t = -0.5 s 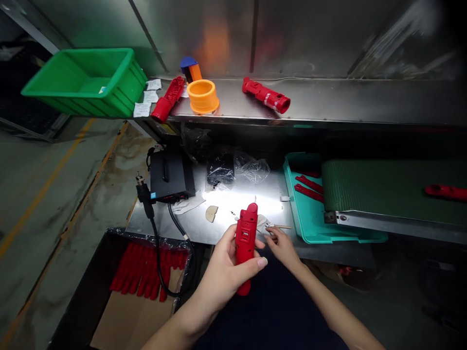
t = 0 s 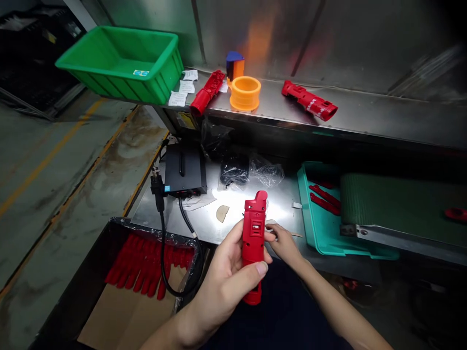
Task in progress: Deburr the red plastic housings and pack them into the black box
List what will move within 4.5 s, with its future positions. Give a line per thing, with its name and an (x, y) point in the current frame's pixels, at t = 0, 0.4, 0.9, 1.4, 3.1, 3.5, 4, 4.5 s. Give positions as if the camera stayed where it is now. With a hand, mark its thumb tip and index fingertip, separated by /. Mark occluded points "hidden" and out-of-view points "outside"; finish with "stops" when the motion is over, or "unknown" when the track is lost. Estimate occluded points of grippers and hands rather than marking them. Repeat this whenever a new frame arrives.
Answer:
red plastic housing: (253, 248) (229, 227) (264, 218) (356, 233) (255, 267) (206, 265) (203, 252) (195, 235)
left hand: (270, 262)/(268, 226) (236, 239)/(241, 214) (275, 227)/(273, 201) (382, 250)/(347, 208) (244, 259)/(239, 237) (201, 288)/(199, 235) (196, 269)/(200, 222) (188, 228)/(199, 209)
right hand: (262, 231)/(263, 227) (255, 226)/(257, 228) (270, 225)/(266, 223) (291, 234)/(287, 235) unknown

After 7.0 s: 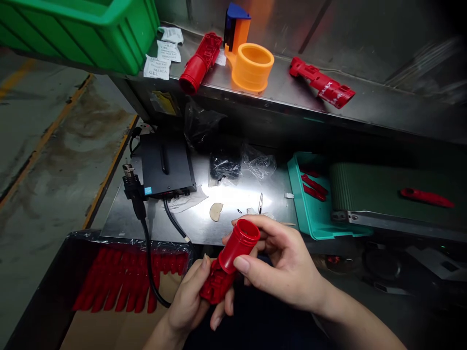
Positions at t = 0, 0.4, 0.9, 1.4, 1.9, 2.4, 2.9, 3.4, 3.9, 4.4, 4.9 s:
red plastic housing: (229, 261) (226, 235) (209, 256) (233, 277) (297, 285) (318, 273) (392, 297) (406, 309) (409, 307) (405, 303) (400, 299)
long-handled deburring knife: (260, 203) (260, 203) (260, 203) (261, 200) (273, 194) outside hidden outside outside outside outside
left hand: (211, 256)/(228, 305) (198, 254)/(213, 228) (207, 232)/(207, 232) (242, 248)/(235, 234) (299, 262)/(286, 233) (302, 232)/(330, 252) (465, 340)/(393, 261) outside/(423, 275) outside/(436, 277) outside/(434, 275) outside/(414, 259)
right hand: (232, 268)/(230, 238) (255, 236)/(255, 220) (248, 232)/(250, 235) (259, 204)/(262, 203) (268, 190)/(269, 191) (415, 217)/(403, 209) outside (447, 323)/outside (436, 318)/outside (432, 312)/(457, 320) (435, 314)/outside

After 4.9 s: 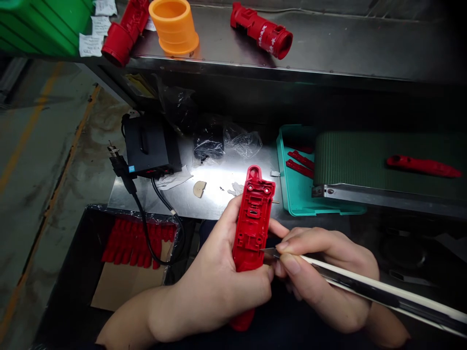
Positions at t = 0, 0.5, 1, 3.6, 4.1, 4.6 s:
red plastic housing: (250, 245) (252, 243) (251, 242) (180, 247) (183, 239) (186, 235)
long-handled deburring knife: (366, 287) (367, 289) (367, 289) (340, 291) (337, 281) (338, 277)
left hand: (285, 292)/(282, 213) (280, 283)/(280, 210) (285, 288)/(283, 214) (253, 267)/(193, 195) (260, 252)/(195, 187) (263, 252)/(205, 186)
right hand: (280, 259)/(278, 260) (286, 255)/(275, 258) (286, 253)/(273, 255) (255, 260)/(265, 258) (259, 253)/(269, 254) (258, 250)/(267, 249)

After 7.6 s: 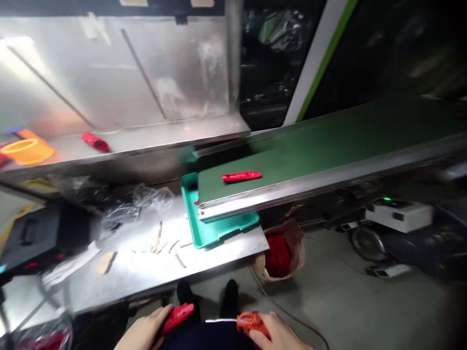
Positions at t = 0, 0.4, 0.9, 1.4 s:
red plastic housing: (177, 317) (174, 327) (166, 331) (128, 343)
orange-handled screwdriver: (244, 322) (243, 310) (232, 324) (262, 262)
left hand: (171, 334)/(180, 313) (153, 349)/(171, 319) (149, 342)/(164, 322) (135, 323)/(145, 312)
right hand: (255, 329)/(253, 325) (247, 323)/(243, 320) (243, 333)/(251, 335) (248, 253)/(249, 250)

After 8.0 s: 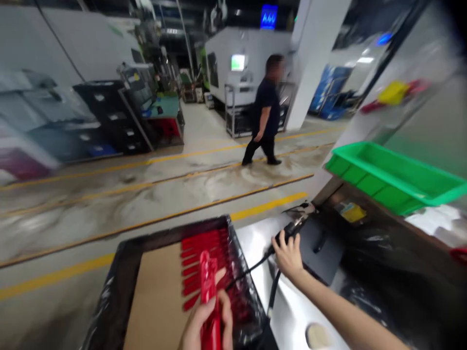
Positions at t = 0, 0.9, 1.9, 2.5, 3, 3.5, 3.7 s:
red plastic housing: (210, 306) outside hidden hidden hidden hidden hidden
left hand: (215, 293)/(226, 270) outside unknown

